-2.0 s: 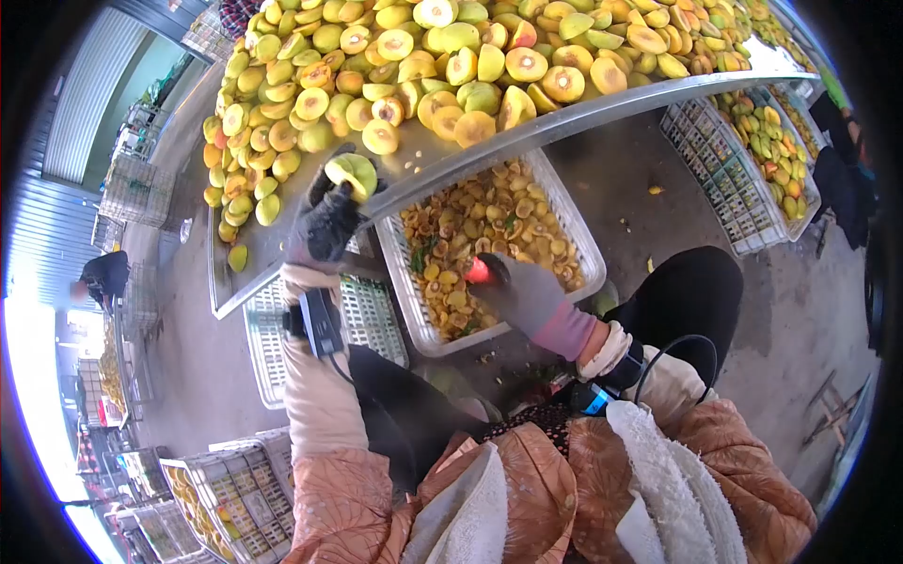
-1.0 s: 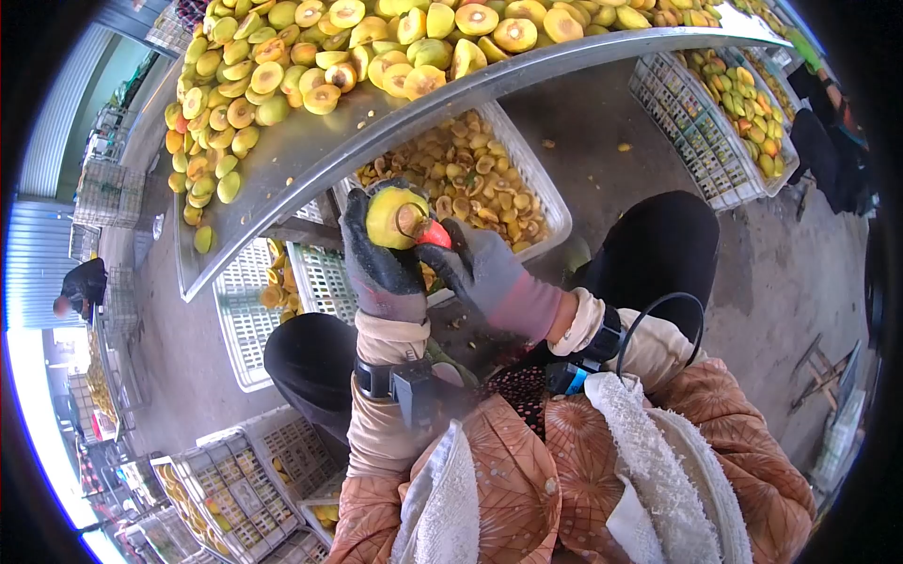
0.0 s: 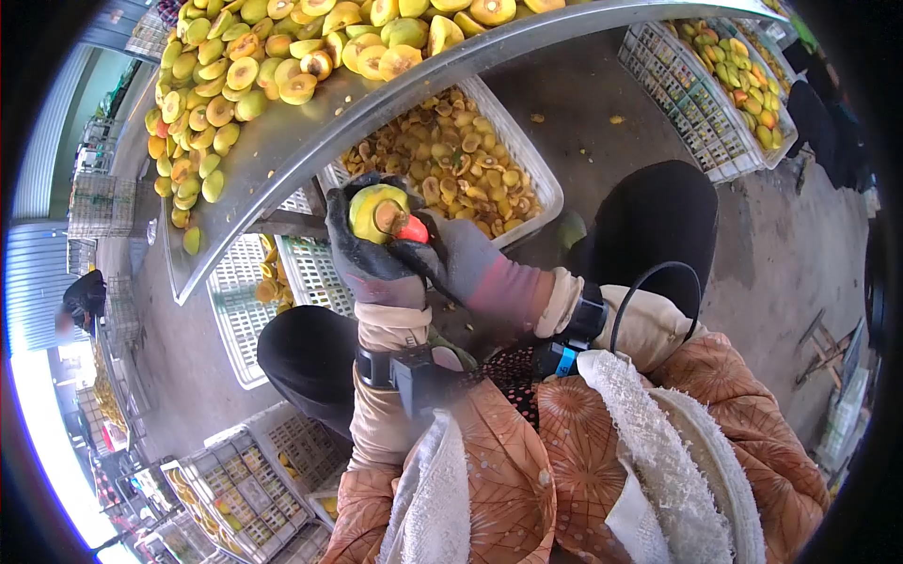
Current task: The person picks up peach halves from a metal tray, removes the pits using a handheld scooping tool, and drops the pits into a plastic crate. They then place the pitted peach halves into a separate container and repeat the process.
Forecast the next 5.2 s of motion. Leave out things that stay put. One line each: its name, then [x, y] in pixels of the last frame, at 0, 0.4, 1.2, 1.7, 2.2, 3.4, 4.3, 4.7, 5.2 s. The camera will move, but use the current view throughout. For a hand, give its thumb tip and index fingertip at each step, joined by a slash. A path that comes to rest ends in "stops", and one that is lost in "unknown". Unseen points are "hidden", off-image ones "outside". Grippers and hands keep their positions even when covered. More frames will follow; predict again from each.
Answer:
red-handled pitting scoop: [411, 228] [412, 231] [412, 196] [419, 205] [415, 225] [410, 241] [360, 279] [356, 259] [372, 272]
green-skinned peach half: [378, 213] [377, 217] [376, 188] [353, 202] [374, 209] [381, 219] [335, 259] [334, 238] [348, 259]
left hand: [335, 197]/[374, 181] [339, 208]/[376, 184] [374, 187]/[380, 162] [348, 219]/[341, 182] [377, 211]/[374, 187] [326, 207]/[362, 181] [286, 235]/[317, 232] [291, 226]/[324, 213] [306, 245]/[347, 233]
right hand: [401, 246]/[396, 237] [407, 248]/[404, 230] [406, 238]/[418, 246] [419, 218]/[419, 249] [406, 253]/[418, 236] [392, 267]/[434, 278] [338, 307]/[383, 302] [338, 284]/[387, 293] [392, 284]/[381, 309]

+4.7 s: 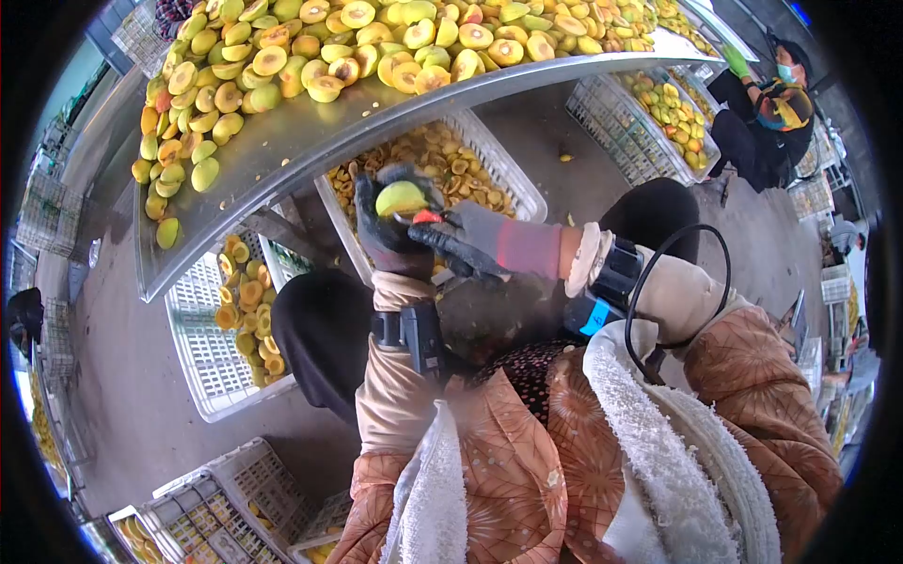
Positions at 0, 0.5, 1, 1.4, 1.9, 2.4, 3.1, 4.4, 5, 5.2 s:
red-handled pitting scoop: [426, 217] [421, 244] [411, 257] [403, 255] [407, 245] [460, 232] [406, 172] [433, 160] [444, 134] [440, 125]
green-skinned peach half: [401, 199] [397, 230] [391, 235] [382, 238] [387, 226] [259, 251] hidden hidden hidden hidden
yellow peach half: hidden hidden hidden hidden hidden hidden hidden hidden [341, 60] [351, 124]
left hand: [354, 183]/[397, 173] [358, 210]/[393, 208] [352, 214]/[394, 215] [335, 224]/[378, 215] [346, 204]/[387, 202] [273, 275]/[270, 255] [211, 256]/[233, 229] [327, 46]/[315, 36] [346, 54]/[341, 54] [335, 100]/[342, 101]
right hand: [411, 237]/[444, 257] [441, 254]/[428, 280] [416, 271]/[422, 288] [403, 265]/[398, 277] [419, 259]/[420, 277] [453, 238]/[465, 234] [407, 176]/[408, 170] [438, 165]/[443, 158] [443, 149]/[449, 139] [435, 140]/[442, 140]

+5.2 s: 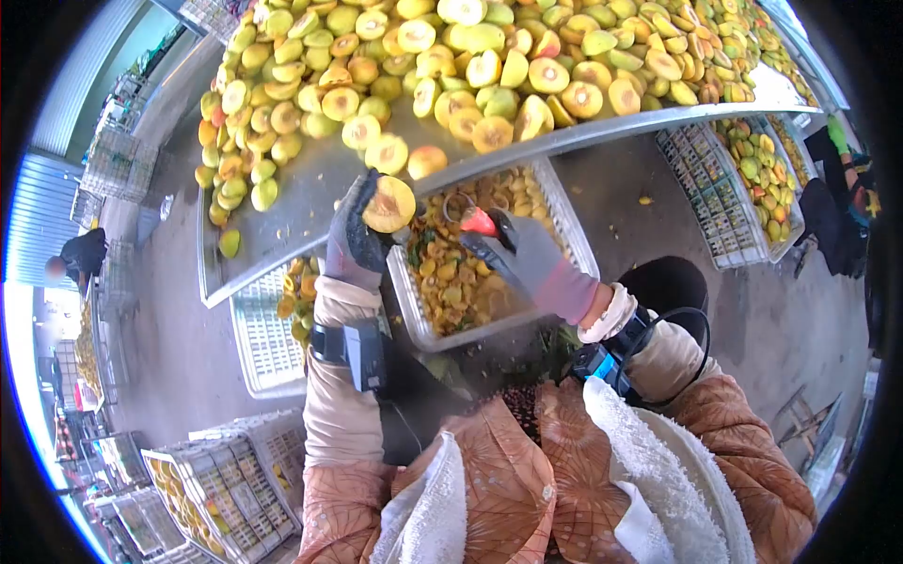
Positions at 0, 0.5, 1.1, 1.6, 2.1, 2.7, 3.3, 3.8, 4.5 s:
red-handled pitting scoop: [477, 223] [442, 270] [454, 252] [440, 275] [444, 271] [454, 302] [468, 242] [478, 240] [465, 258]
yellow peach half: [388, 204] [408, 266] [432, 280] [407, 267] [421, 253] [438, 261] hidden hidden hidden
yellow peach half: [385, 154] [385, 154] [385, 154] [385, 154] [385, 154] [385, 154] [385, 154] [403, 200] [438, 242]
left hand: [369, 181]/[382, 172] [394, 238]/[403, 227] [419, 250]/[427, 233] [377, 268]/[383, 244] [368, 246]/[397, 225] [407, 239]/[416, 217] [379, 130]/[358, 123] [411, 207]/[408, 187] [387, 223]/[417, 207]
right hand: [466, 247]/[480, 237] [440, 296]/[449, 277] [451, 273]/[453, 244] [441, 294]/[451, 279] [436, 292]/[434, 290] [455, 276]/[463, 326] [464, 246]/[464, 283] [472, 257]/[471, 256] [455, 273]/[452, 271]

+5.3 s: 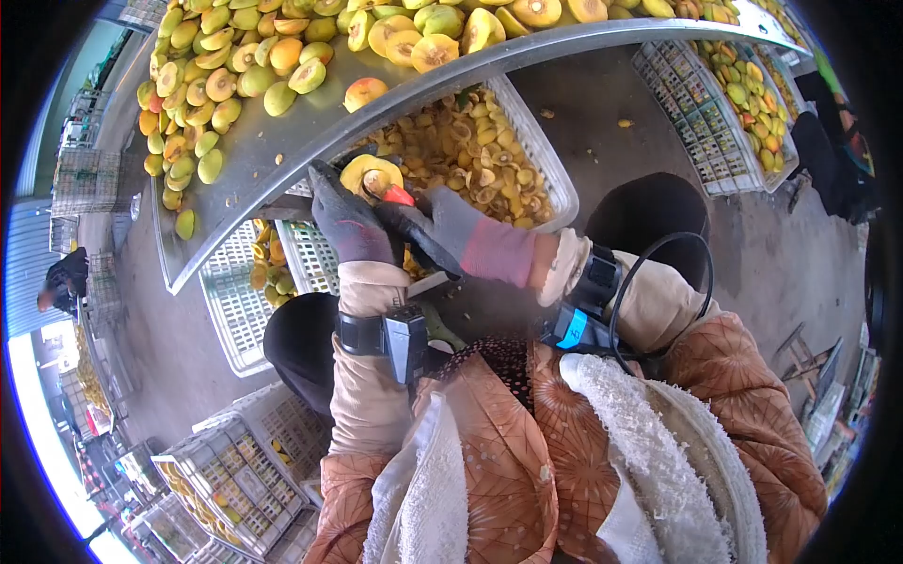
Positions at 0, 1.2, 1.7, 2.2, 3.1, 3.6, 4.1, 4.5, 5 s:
red-handled pitting scoop: [398, 197] [361, 237] [427, 209] [435, 169] [418, 186] [421, 195] [417, 213] [413, 218] [405, 238]
yellow peach half: [371, 178] [344, 206] [207, 274] hidden hidden hidden hidden hidden hidden
orange peach half with red blush: [365, 94] [365, 94] [365, 94] [324, 52] [381, 166] [390, 172] [392, 194] [393, 199] [388, 217]
left hand: [319, 166]/[357, 149] [274, 182]/[334, 173] [235, 174]/[211, 168] [324, 58]/[346, 56] [306, 155]/[358, 137] [319, 165]/[351, 152] [343, 174]/[380, 170] [336, 177]/[383, 175] [344, 192]/[384, 193]
right hand: [388, 214]/[402, 232] [349, 255]/[358, 262] [413, 218]/[435, 252] [420, 184]/[433, 207] [412, 208]/[412, 202] [400, 219]/[421, 230] [407, 230]/[439, 254] [402, 236]/[432, 261] [391, 229]/[426, 276]

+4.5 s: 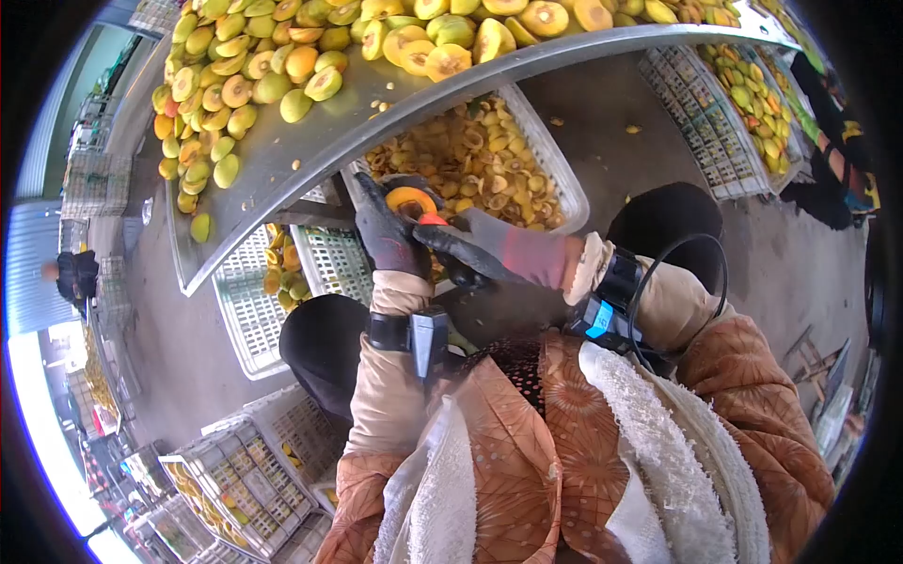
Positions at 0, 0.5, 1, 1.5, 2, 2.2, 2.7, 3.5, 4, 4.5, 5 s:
red-handled pitting scoop: [430, 221] [423, 239] [430, 244] [425, 281] [432, 209] [428, 190] [442, 171] [427, 199] [431, 198] [427, 196] [420, 214]
orange peach half with red blush: [411, 203] [406, 221] [409, 228] [397, 244] hidden hidden hidden hidden hidden hidden hidden
pale yellow-green peach half: [323, 85] [323, 85] [323, 85] [323, 85] [323, 85] [323, 85] [328, 104] [380, 183] [393, 185] [389, 185] [393, 191]
left hand: [355, 182]/[400, 180] [364, 196]/[401, 197] [349, 206]/[405, 204] [339, 208]/[409, 205] [225, 225]/[216, 226] [268, 113]/[250, 111] [324, 105]/[336, 96] [408, 193]/[380, 168] [347, 174]/[362, 150] [346, 177]/[377, 155] [327, 174]/[384, 163]
right hand: [420, 238]/[448, 263] [411, 231]/[443, 276] [436, 266]/[442, 273] [415, 269]/[433, 305] [427, 217]/[447, 250] [420, 193]/[437, 232] [430, 186]/[440, 194] [423, 222]/[429, 212] [419, 218]/[415, 218] [418, 214]/[409, 210] [410, 237]/[421, 251]

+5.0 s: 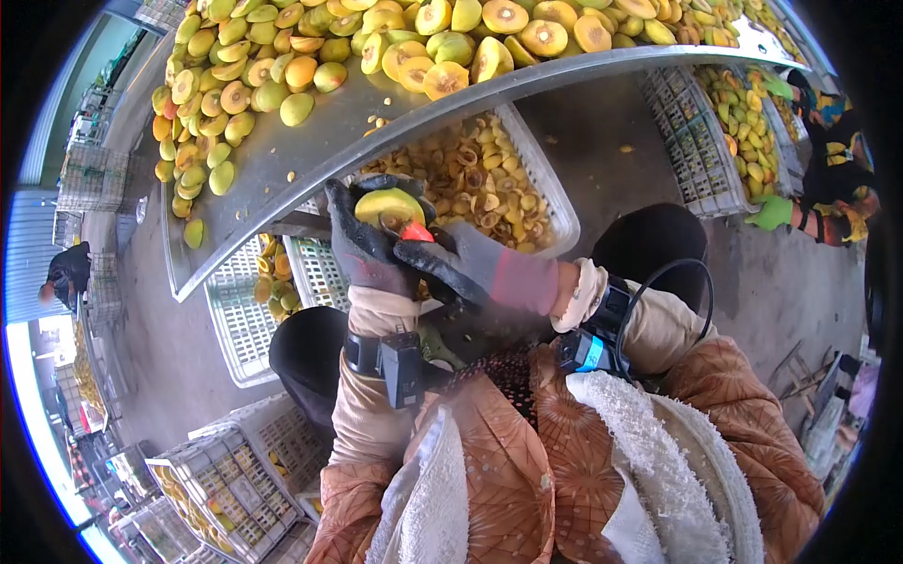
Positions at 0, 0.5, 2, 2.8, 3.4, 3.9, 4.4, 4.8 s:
red-handled pitting scoop: [415, 234] [417, 230] [427, 196] [421, 218] [438, 202] [432, 188] [436, 192] [430, 211]
yellow-green peach half: [296, 109] [296, 109] [349, 159] [398, 198] [315, 225] hidden hidden hidden
golden peach half: [330, 76] [330, 76] [330, 76] [330, 76] [330, 76] [334, 71] [354, 158] [393, 191]
left hand: [325, 191]/[382, 182] [332, 179]/[388, 177] [314, 146]/[345, 129] [347, 174]/[376, 164] [256, 212]/[285, 193] [340, 72]/[323, 55] [301, 132]/[362, 124] [315, 173]/[380, 151]
right hand: [405, 256]/[414, 270] [401, 248]/[413, 261] [418, 208]/[419, 226] [421, 271]/[404, 225] [443, 177]/[436, 233] [426, 184]/[425, 234] [429, 206]/[433, 220] [420, 229]/[419, 228]

